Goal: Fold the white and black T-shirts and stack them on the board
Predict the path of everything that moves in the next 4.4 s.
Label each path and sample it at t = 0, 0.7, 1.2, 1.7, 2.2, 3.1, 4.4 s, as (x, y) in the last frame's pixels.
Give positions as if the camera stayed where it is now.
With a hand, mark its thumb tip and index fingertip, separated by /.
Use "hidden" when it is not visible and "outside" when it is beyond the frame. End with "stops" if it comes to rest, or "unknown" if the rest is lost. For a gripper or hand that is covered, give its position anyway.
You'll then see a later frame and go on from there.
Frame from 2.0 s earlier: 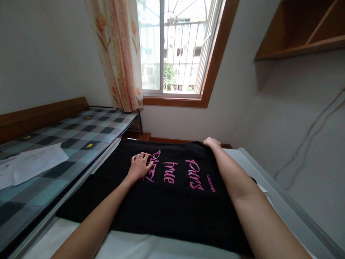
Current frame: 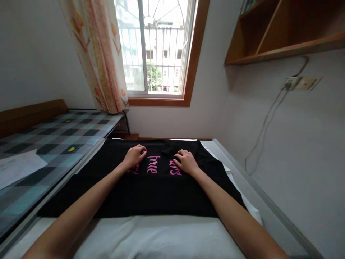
left hand: (146, 151)/(147, 151) (166, 141)/(168, 140) (163, 141)/(162, 141) (120, 142)/(125, 140) (119, 140)/(120, 140) (109, 141)/(111, 139) (76, 166)/(83, 163)
right hand: (173, 160)/(174, 157) (181, 150)/(178, 150) (173, 161)/(174, 159) (174, 159)/(174, 159) (175, 160)/(174, 159) (189, 144)/(187, 142) (217, 169)/(213, 167)

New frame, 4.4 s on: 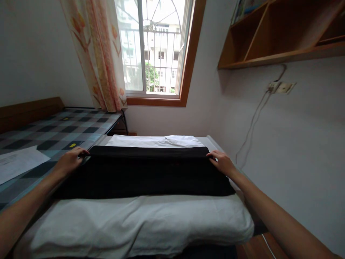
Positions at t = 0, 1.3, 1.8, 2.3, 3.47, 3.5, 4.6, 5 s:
black T-shirt with pink lettering: (148, 171) (151, 172) (150, 171) (151, 158) (151, 158) (151, 158) (155, 157) (155, 157)
left hand: (84, 158)/(90, 155) (104, 162)/(107, 154) (121, 175)/(124, 162) (125, 161)/(128, 152) (103, 152)/(99, 150) (103, 153)/(99, 150) (109, 151)/(108, 151) (104, 150)/(97, 155)
right hand: (210, 159)/(206, 157) (199, 163)/(197, 156) (193, 169)/(190, 160) (187, 159)/(186, 151) (188, 150)/(190, 145) (187, 150)/(188, 144) (193, 150)/(191, 149) (195, 151)/(193, 150)

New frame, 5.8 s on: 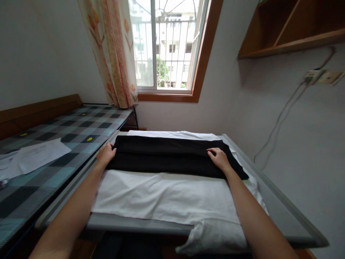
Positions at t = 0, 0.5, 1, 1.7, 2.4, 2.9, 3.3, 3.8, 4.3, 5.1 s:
black T-shirt with pink lettering: (167, 155) (167, 155) (168, 154) (181, 156) (182, 156) stops
left hand: (116, 148)/(112, 147) (117, 148)/(113, 145) (118, 143)/(117, 138) (163, 151)/(164, 146) (164, 139)/(163, 135) (168, 145)/(164, 139) (165, 148)/(165, 143) (166, 149)/(164, 148) (169, 150)/(169, 149) (172, 147)/(172, 148)

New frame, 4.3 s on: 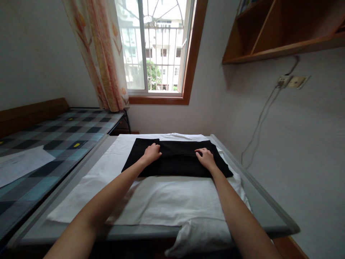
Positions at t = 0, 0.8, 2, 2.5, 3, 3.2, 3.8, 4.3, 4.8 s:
black T-shirt with pink lettering: (174, 158) (174, 158) (176, 158) (176, 158) (175, 157) (164, 157) (161, 158) stops
left hand: (160, 152)/(159, 152) (162, 150)/(162, 150) (163, 154)/(164, 149) (164, 154)/(164, 148) (165, 152)/(165, 148) (163, 141)/(165, 140) (170, 151)/(175, 141) (167, 155)/(167, 147) (181, 163)/(175, 149)
right hand: (197, 153)/(195, 152) (197, 153)/(195, 152) (212, 151)/(218, 153) (211, 153)/(216, 155) unknown

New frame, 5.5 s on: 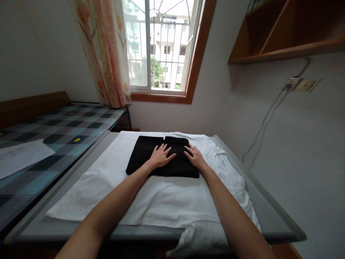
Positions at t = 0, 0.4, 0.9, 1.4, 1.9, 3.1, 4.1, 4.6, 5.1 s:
left hand: (175, 155)/(172, 149) (175, 157)/(172, 148) (175, 156)/(173, 148) (183, 167)/(177, 150) (176, 155)/(173, 147) (176, 158)/(172, 148) unknown
right hand: (184, 152)/(184, 147) (180, 152)/(178, 144) (177, 155)/(177, 148) (184, 150)/(183, 143) (182, 152)/(182, 146) (183, 152)/(183, 146) (180, 153)/(180, 148) unknown

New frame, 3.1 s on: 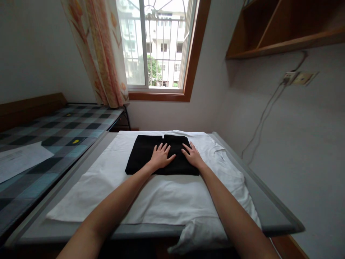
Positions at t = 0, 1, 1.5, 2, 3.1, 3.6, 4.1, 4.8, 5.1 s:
black T-shirt with pink lettering: (162, 155) (163, 154) (163, 155) (163, 153) (143, 153) (143, 154) (145, 114) (155, 148) (155, 145)

